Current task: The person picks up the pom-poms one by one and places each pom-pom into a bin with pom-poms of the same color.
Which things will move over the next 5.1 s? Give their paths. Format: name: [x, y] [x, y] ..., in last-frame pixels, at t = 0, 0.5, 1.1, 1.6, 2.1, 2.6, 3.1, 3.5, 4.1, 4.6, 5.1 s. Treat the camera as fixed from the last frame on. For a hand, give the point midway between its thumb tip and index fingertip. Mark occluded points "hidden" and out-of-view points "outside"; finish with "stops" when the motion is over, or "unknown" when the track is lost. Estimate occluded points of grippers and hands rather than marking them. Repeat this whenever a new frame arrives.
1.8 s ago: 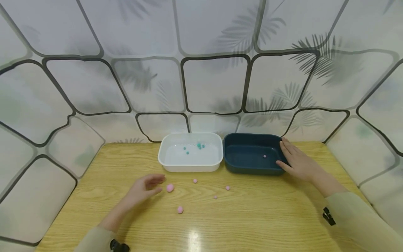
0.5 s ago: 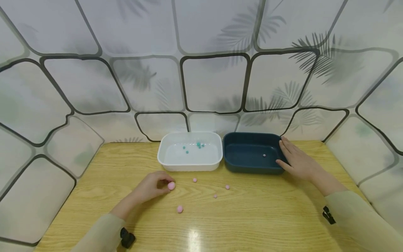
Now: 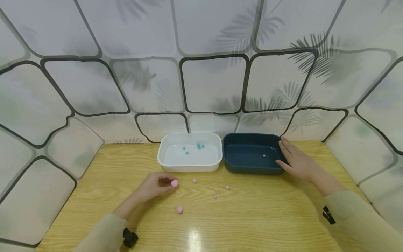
large pink pom-pom: [174, 183] [190, 180] [209, 162] [224, 149] [229, 143] [238, 149] stops
left hand: [176, 184] [192, 181] [210, 163] [224, 150] [230, 145] [234, 141] [230, 140] [226, 143] [208, 158] [194, 176] [187, 190]

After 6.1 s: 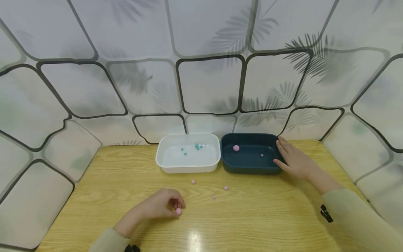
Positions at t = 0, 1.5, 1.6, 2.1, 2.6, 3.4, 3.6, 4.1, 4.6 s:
medium pink pom-pom: [179, 211] [202, 190] [204, 189] [214, 178] [222, 160] [231, 149] [232, 147] [233, 146] [234, 162]
left hand: [181, 212] [205, 191] [207, 190] [216, 177] [224, 160] [232, 148] [233, 147] stops

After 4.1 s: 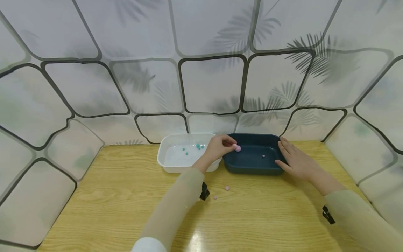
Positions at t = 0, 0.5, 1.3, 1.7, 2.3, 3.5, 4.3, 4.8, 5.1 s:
medium pink pom-pom: [235, 146] [236, 162] stops
left hand: [236, 145] [235, 144] [224, 146] [215, 152] [205, 167] [198, 179] [198, 183] [199, 181] [203, 180]

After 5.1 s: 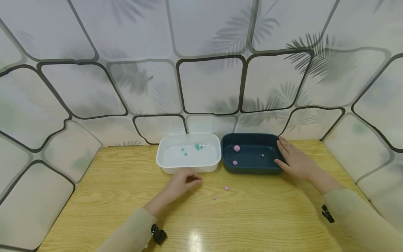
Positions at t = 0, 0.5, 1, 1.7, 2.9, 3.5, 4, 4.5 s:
small pink pom-pom: [200, 181] [213, 178] [228, 170] [229, 148] [245, 166] stops
left hand: [202, 181] [214, 178] [229, 169] [231, 147] [232, 141] [230, 144] [227, 151] [223, 160]

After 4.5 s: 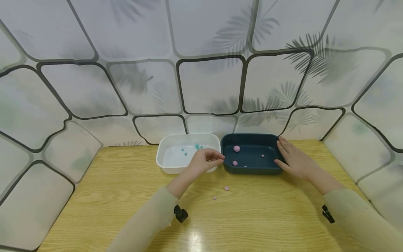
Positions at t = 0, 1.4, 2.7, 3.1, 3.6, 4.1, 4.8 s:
tiny pink pom-pom: [215, 198] [215, 198] [215, 197] [216, 193] [220, 192] [230, 189] [242, 172]
left hand: [223, 160] [215, 190] [216, 198] [217, 194] [221, 193] [231, 189] [243, 172]

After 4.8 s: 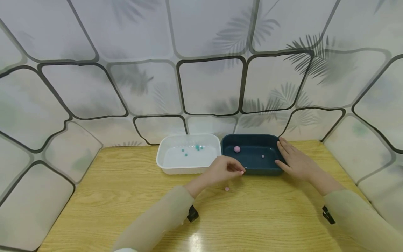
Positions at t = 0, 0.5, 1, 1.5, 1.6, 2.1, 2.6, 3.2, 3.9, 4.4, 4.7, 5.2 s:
tiny pink pom-pom: [242, 172] [242, 156] [240, 148] [237, 144] [237, 143] [245, 163] stops
left hand: [243, 172] [243, 156] [240, 149] [238, 144] [238, 143] [236, 143] [237, 147] [236, 157] [227, 170] [227, 181] [227, 182] [228, 185]

